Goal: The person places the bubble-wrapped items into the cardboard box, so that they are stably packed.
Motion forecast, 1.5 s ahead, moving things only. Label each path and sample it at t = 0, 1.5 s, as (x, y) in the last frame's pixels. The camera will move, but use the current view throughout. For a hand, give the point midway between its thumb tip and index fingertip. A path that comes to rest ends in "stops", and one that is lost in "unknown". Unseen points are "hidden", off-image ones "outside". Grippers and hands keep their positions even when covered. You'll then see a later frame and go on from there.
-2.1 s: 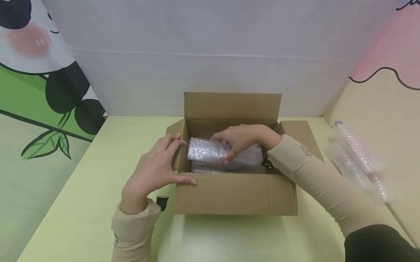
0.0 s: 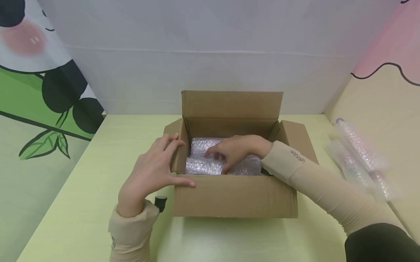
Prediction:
right hand: (207, 166) (202, 144)

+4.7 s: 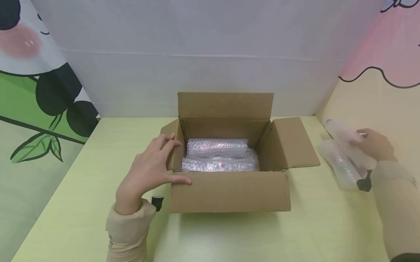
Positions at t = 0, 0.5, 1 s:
bubble-wrapped pink item: (350, 143) (348, 118) (302, 91)
right hand: (346, 135) (343, 112) (306, 90)

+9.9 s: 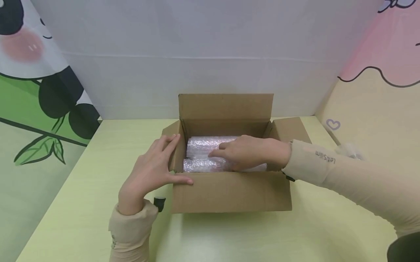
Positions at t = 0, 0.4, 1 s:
right hand: (209, 163) (214, 162) (245, 128)

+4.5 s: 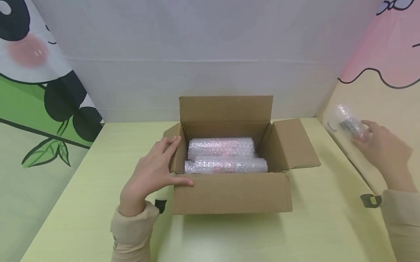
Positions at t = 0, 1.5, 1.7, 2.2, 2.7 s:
bubble-wrapped black and red item: (352, 129) (228, 117) (221, 121) (221, 141) (220, 147)
right hand: (349, 131) (234, 117) (224, 121) (217, 140) (218, 147)

